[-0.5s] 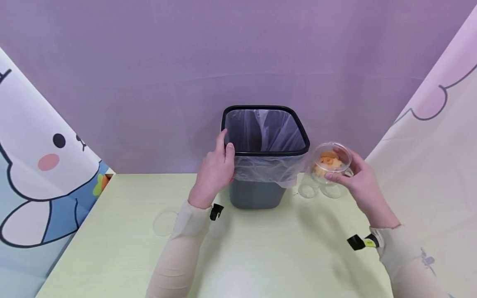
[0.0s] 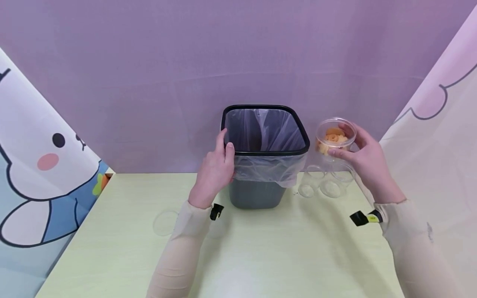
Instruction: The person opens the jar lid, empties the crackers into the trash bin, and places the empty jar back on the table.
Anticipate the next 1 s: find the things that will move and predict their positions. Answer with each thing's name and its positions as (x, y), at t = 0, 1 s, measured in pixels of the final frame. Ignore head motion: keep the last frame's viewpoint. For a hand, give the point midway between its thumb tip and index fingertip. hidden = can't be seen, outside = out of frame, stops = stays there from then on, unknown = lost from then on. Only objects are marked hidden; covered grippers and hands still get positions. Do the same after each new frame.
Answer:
clear plastic cracker jar: (335, 138) (318, 118)
right hand: (335, 136) (315, 116)

